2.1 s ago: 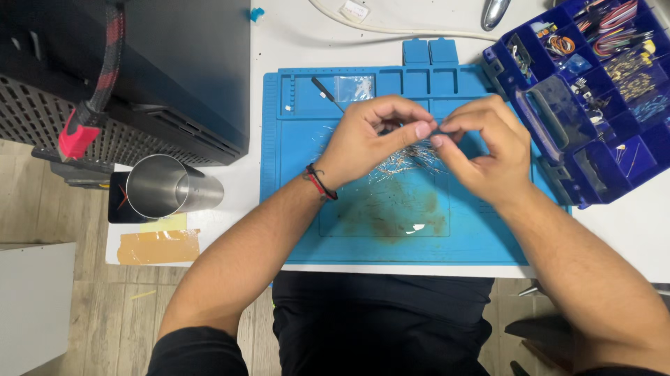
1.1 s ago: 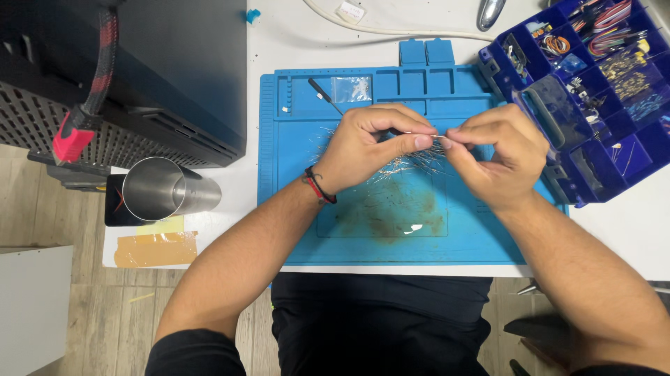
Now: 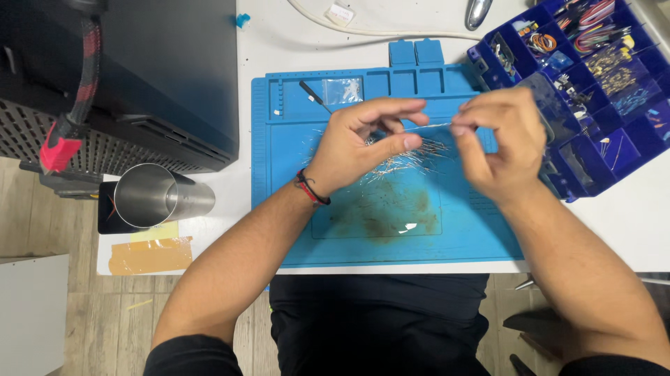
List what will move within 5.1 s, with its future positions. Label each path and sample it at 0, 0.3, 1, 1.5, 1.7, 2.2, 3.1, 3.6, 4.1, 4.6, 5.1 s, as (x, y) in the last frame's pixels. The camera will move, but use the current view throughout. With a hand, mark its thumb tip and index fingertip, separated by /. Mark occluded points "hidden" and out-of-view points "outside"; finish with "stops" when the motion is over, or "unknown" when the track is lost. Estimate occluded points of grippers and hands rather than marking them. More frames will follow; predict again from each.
small resistor with wire leads: hidden hidden hidden hidden hidden hidden (412, 132) (417, 127) (430, 118) (424, 135) (423, 139)
left hand: (421, 144)/(421, 107) (411, 124)/(419, 108) (407, 123)/(418, 111) (382, 118)/(396, 109) (370, 116)/(382, 114) (384, 125)/(387, 122) (402, 139)/(404, 134) (406, 129)/(411, 125) (406, 142)/(410, 132) (419, 138)/(421, 134) (419, 140)/(416, 142)
right hand: (458, 114)/(454, 121) (627, 39)/(625, 43) outside (417, 154)/(418, 132) (417, 150)/(415, 132) (422, 142)/(426, 135) (418, 130)/(417, 131) (425, 127)/(426, 120) (443, 110)/(441, 110) (428, 135)/(429, 132) (427, 134)/(426, 137)

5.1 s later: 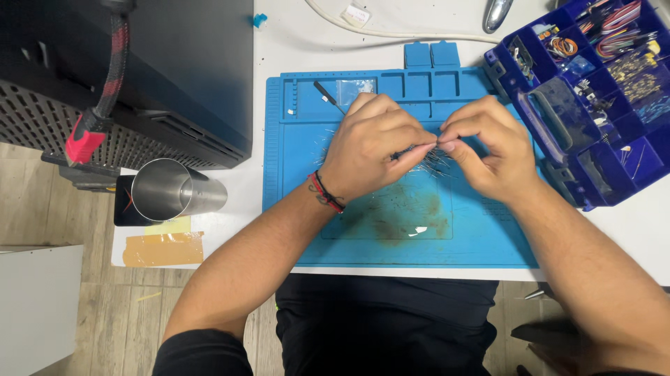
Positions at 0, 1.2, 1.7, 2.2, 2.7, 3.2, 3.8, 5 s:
right hand: (441, 136)/(440, 139) (442, 134)/(443, 134) (434, 140)/(441, 127) (430, 140)/(440, 133) (446, 129)/(444, 126) (453, 127)/(452, 131) stops

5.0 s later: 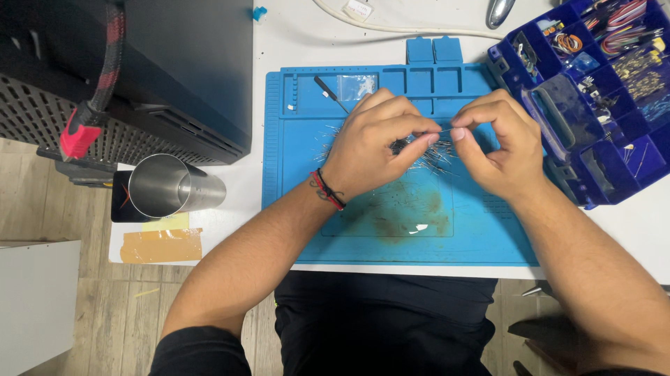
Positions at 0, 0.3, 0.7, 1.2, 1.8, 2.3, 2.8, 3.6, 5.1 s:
small resistor with wire leads: (445, 128) (442, 135) (445, 142) (442, 145) (442, 143) (443, 139) (447, 144) (448, 139) (442, 146)
left hand: (431, 134)/(436, 132) (432, 135)/(435, 135) (435, 137)/(435, 137) (435, 140)/(433, 140) (436, 144)/(438, 138) (438, 145)/(443, 133) (441, 150)/(449, 138) (438, 148)/(440, 136) (436, 146)/(443, 146)
right hand: (455, 124)/(456, 125) (448, 132)/(454, 133) (443, 140)/(456, 142) (443, 144)/(454, 147) (441, 140)/(452, 134) (440, 136)/(449, 136) (444, 140)/(452, 140) (450, 133)/(461, 139) (440, 143)/(446, 145)

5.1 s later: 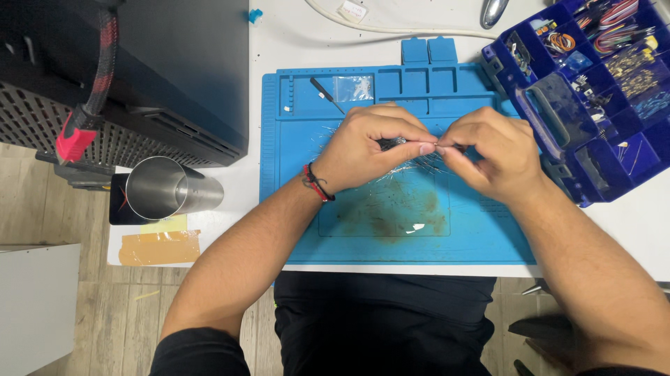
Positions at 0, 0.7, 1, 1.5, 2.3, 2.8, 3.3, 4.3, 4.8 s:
small resistor with wire leads: (437, 145) (433, 146) (431, 146) (431, 141) (474, 132) hidden hidden hidden hidden
left hand: (431, 145)/(438, 145) (429, 147)/(434, 146) (427, 145)/(431, 145) (428, 143)/(431, 139) (432, 147)/(439, 140) (432, 149)/(435, 151) (430, 151)/(431, 152) (428, 149)/(425, 149) (433, 156)/(436, 137)
right hand: (435, 142)/(441, 144) (431, 146)/(441, 147) (432, 148)/(439, 149) (438, 142)/(446, 146) (499, 128)/(499, 130) outside outside (488, 148)/(498, 150) (451, 141)/(453, 140)

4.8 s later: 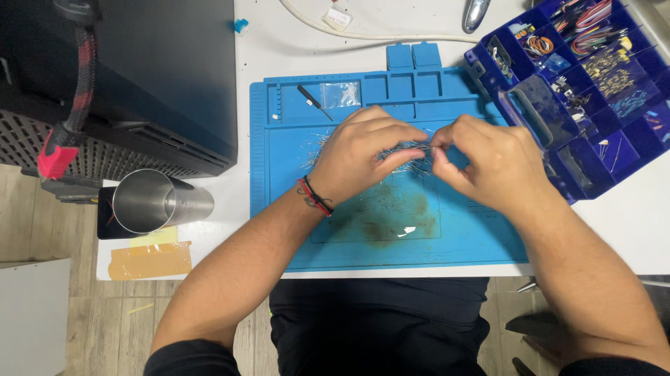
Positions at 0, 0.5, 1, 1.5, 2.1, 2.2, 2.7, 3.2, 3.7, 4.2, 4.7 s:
small resistor with wire leads: (427, 146) (430, 146) (429, 146) (429, 146) (433, 145) (435, 145) (450, 143) hidden hidden hidden hidden
left hand: (423, 159)/(424, 140) (422, 148)/(428, 147) (422, 151)/(428, 150) (419, 146)/(425, 146) (419, 147)/(428, 145) (417, 145)/(429, 145) (420, 151)/(423, 134) (413, 141)/(419, 133) (401, 141)/(420, 139) (378, 129)/(391, 126) (379, 131)/(390, 129)
right hand: (440, 144)/(442, 143) (437, 141)/(439, 144) (436, 142)/(438, 145) (434, 143)/(440, 144) (440, 141)/(444, 142) (445, 139)/(448, 140) (475, 133)/(469, 138) outside (652, 32)/(659, 24) (409, 185)/(415, 185) (400, 174)/(407, 174)

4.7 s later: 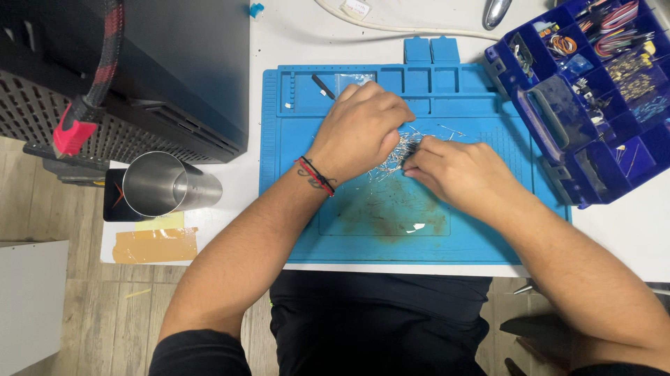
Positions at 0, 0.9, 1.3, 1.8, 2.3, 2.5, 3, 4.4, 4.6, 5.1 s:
small resistor with wire leads: hidden (436, 143) (440, 146) (443, 144) (443, 141) (443, 141) (460, 130) hidden hidden hidden
left hand: (395, 124)/(405, 122) (429, 144)/(430, 142) (434, 142)/(436, 142) (435, 144)/(442, 144) (439, 144)/(444, 137) (435, 140)/(443, 140) (435, 136)/(440, 133) (414, 126)/(430, 125) (384, 113)/(414, 118) (384, 107)/(402, 116)
right hand: (412, 169)/(419, 170) (441, 143)/(445, 143) (440, 142)/(444, 148) (446, 136)/(450, 144) (447, 136)/(450, 138) (450, 136)/(451, 140) (487, 127)/(490, 131) unknown

